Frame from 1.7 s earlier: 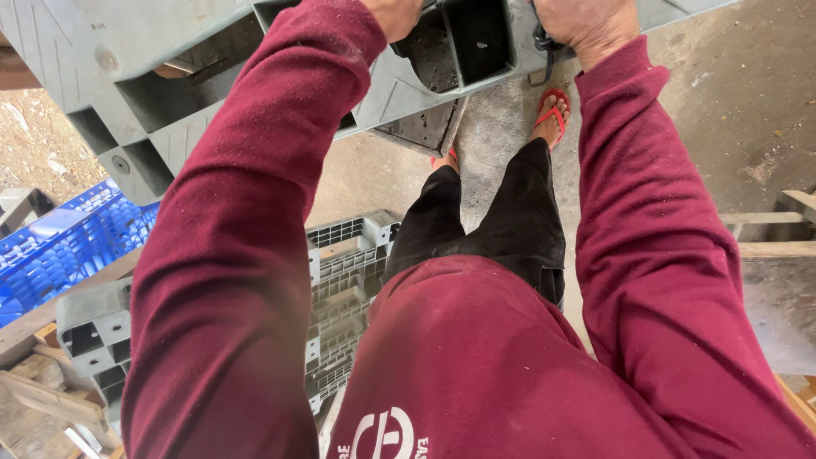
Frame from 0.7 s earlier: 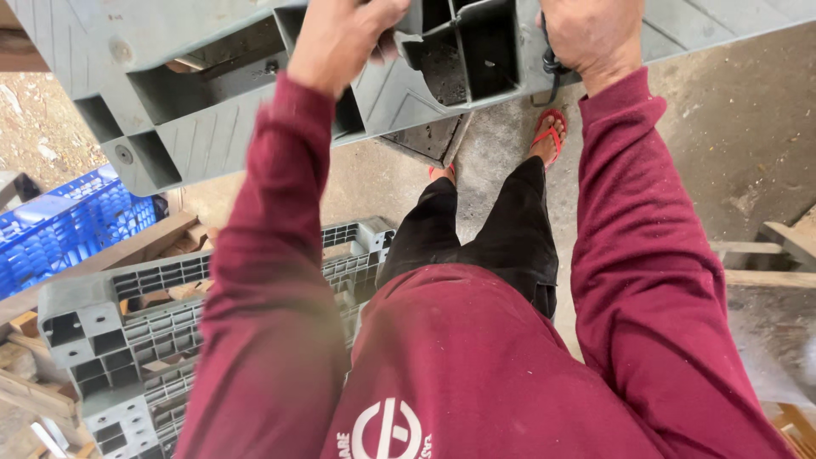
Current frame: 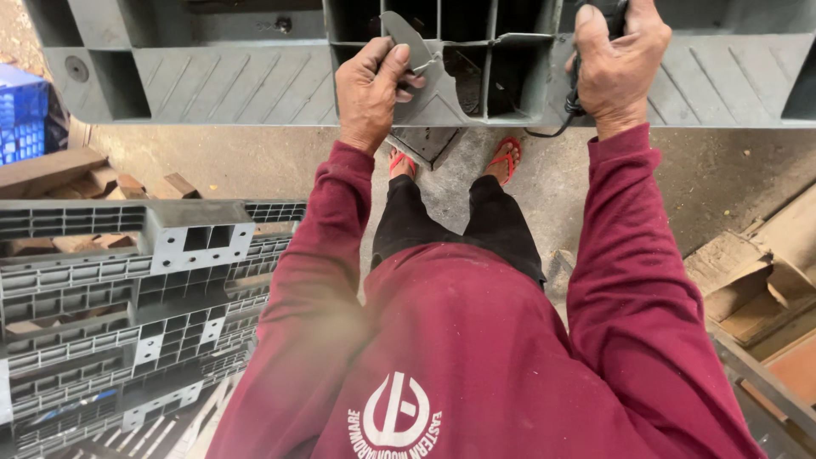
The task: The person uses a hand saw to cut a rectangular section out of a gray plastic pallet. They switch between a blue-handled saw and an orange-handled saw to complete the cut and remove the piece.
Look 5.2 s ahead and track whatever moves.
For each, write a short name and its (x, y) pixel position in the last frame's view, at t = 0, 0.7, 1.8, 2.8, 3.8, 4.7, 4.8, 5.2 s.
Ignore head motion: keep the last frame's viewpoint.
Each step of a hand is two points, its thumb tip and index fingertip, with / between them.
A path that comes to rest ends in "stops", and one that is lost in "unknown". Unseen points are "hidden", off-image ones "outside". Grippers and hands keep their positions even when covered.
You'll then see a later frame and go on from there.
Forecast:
soldering iron with green and black handle: (609, 19) outside (608, 20) (608, 35) (568, 91) (567, 87) (569, 86) (615, 28)
curved gray plastic shard: (407, 41) (415, 54) (482, 33) (477, 33) (477, 26) (476, 24) (478, 24) hidden
left hand: (402, 49)/(412, 49) (413, 65)/(414, 51) (463, 32)/(469, 27) (461, 17)/(461, 20) (457, 23)/(455, 21) (464, 14)/(459, 17) (463, 13)/(457, 18) outside
right hand: (588, 12)/(587, 11) (586, 7)/outside (586, 7)/(586, 13) (584, 13)/(581, 52) (579, 38)/(574, 48) (578, 37)/(577, 27) (581, 36)/(577, 25) (592, 7)/(591, 42)

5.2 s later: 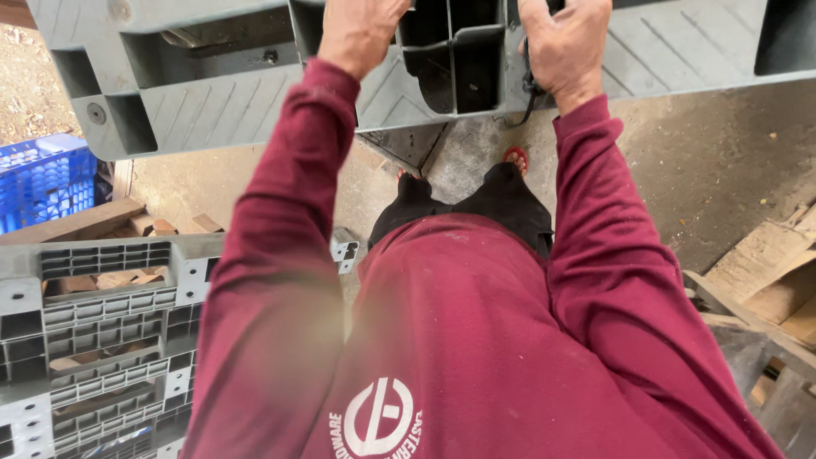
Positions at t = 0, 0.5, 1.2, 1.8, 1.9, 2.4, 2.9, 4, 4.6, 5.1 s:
soldering iron with green and black handle: (551, 8) outside (527, 1) (682, 44) (766, 13) outside outside hidden hidden hidden
left hand: outside outside (480, 99)/(476, 104) (687, 132)/(691, 111) (767, 112)/(767, 92) outside outside unknown
right hand: outside/(532, 25) outside (529, 48)/(521, 9) (678, 131)/(687, 84) (753, 115)/(762, 65) outside outside unknown

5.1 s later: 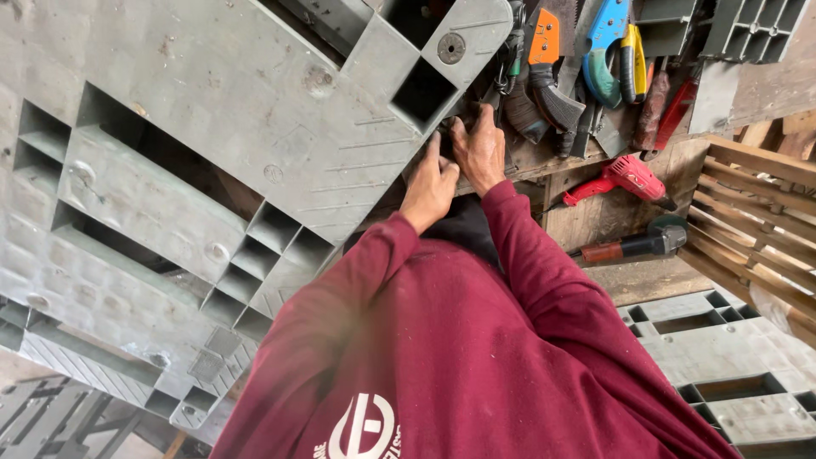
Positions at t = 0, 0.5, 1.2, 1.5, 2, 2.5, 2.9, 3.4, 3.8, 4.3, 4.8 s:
rectangular gray plastic piece: hidden (459, 146) (447, 199) (390, 159) (468, 156) (470, 132) (466, 117) (365, 201) (291, 275) (214, 301) (163, 325)
blue-handled hand saw: (608, 28) (608, 28) (608, 28) (608, 28) (601, 25) (549, 53) (620, 31) (416, 229) (302, 265) (176, 306) (141, 321)
orange-handled hand saw: (544, 38) (544, 38) (544, 38) (544, 38) (544, 38) (530, 47) (591, 21) (397, 212) (286, 250) (148, 281) (119, 302)
left hand: (451, 160)/(440, 131) (444, 177)/(437, 160) (424, 214)/(421, 216) (354, 191)/(353, 167) (466, 214)/(448, 155) (456, 173)/(440, 107) (453, 160)/(432, 99) (354, 257)/(319, 221) (266, 328)/(214, 315) (185, 357)/(131, 353) (134, 383)/(76, 384)
right hand: (455, 121)/(473, 106) (468, 163)/(470, 166) (439, 180)/(443, 166) (397, 172)/(386, 158) (573, 85)/(597, 53) (527, 108)/(550, 73) (573, 102)/(618, 45) (390, 286)/(399, 242) (286, 322)/(271, 293) (182, 347)/(142, 340) (145, 362)/(110, 355)

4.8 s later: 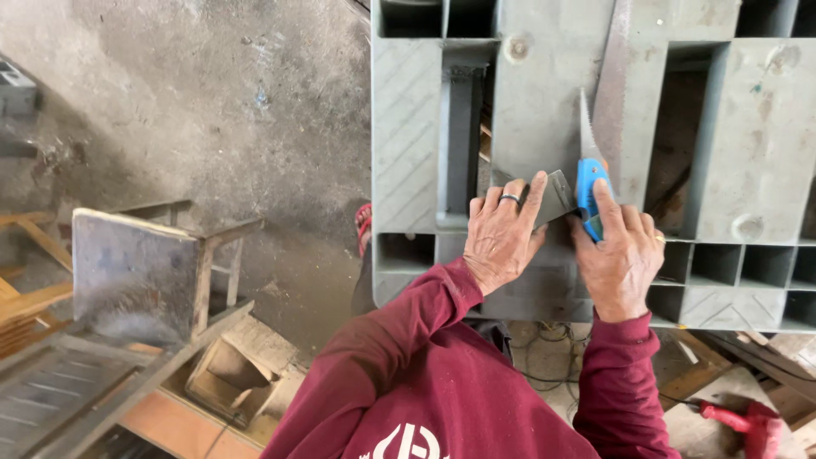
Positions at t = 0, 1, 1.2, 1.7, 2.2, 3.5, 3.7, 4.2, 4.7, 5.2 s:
rectangular gray plastic piece: (551, 199) (416, 51) outside outside outside stops
blue-handled hand saw: (592, 182) (598, 160) (596, 156) (603, 170) outside outside outside outside outside outside
orange-handled hand saw: (604, 147) (581, 127) (583, 118) (593, 136) hidden hidden hidden hidden hidden hidden
left hand: (543, 228)/(539, 168) (382, 23)/outside outside outside outside outside outside outside outside outside
right hand: (574, 224)/(601, 188) (572, 202)/(612, 185) (573, 196)/(616, 178) (579, 213)/(603, 202) (381, 18)/(401, 41) outside outside outside outside outside

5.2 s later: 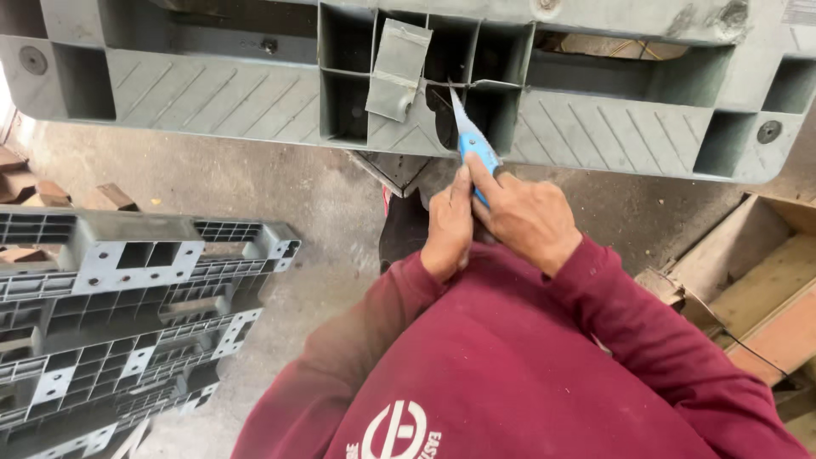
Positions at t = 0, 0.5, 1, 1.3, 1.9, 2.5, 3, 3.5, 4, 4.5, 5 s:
blue-handled hand saw: (476, 147) (467, 131) (477, 142) (481, 142) (477, 136) (481, 127) (492, 153) (478, 130) (484, 149) (478, 126) (491, 147)
left hand: (459, 154)/(478, 160) (450, 155)/(477, 171) (455, 153)/(480, 157) (466, 162)/(498, 172) (463, 165)/(494, 180) (465, 160)/(496, 172) (472, 169)/(503, 179) (460, 157)/(489, 174) (470, 170)/(497, 191) (464, 152)/(494, 174) (473, 172)/(501, 198)
right hand: (470, 185)/(469, 141) (464, 182)/(462, 136) (472, 188)/(465, 142) (479, 193)/(470, 149) (478, 187)/(468, 142) (485, 180)/(473, 137) (492, 198)/(479, 157) (478, 178)/(468, 136) (487, 196)/(476, 150) (481, 173)/(469, 130) (494, 196)/(481, 153)

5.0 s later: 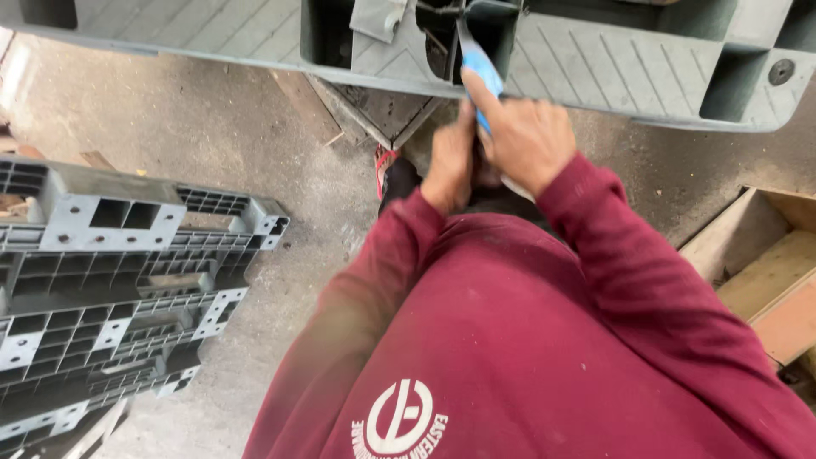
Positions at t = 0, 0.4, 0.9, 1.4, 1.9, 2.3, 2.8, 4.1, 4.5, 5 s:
blue-handled hand saw: (479, 70) (481, 80) (473, 68) (480, 77) (472, 59) (499, 100) (490, 84) (484, 67) (473, 87) (476, 66)
left hand: (460, 101)/(490, 136) (465, 97)/(491, 129) (452, 93)/(486, 124) (462, 96)/(487, 136) (454, 84)/(476, 128) outside outside (469, 4)/outside (472, 1)/outside outside
right hand: (481, 126)/(468, 73) (490, 119)/(467, 68) (478, 109)/(462, 54) (484, 117)/(464, 65) (470, 104)/(460, 45) (497, 143)/(520, 100) (479, 126)/(510, 87) (471, 109)/(500, 72) (463, 126)/(491, 91) (464, 109)/(493, 71)

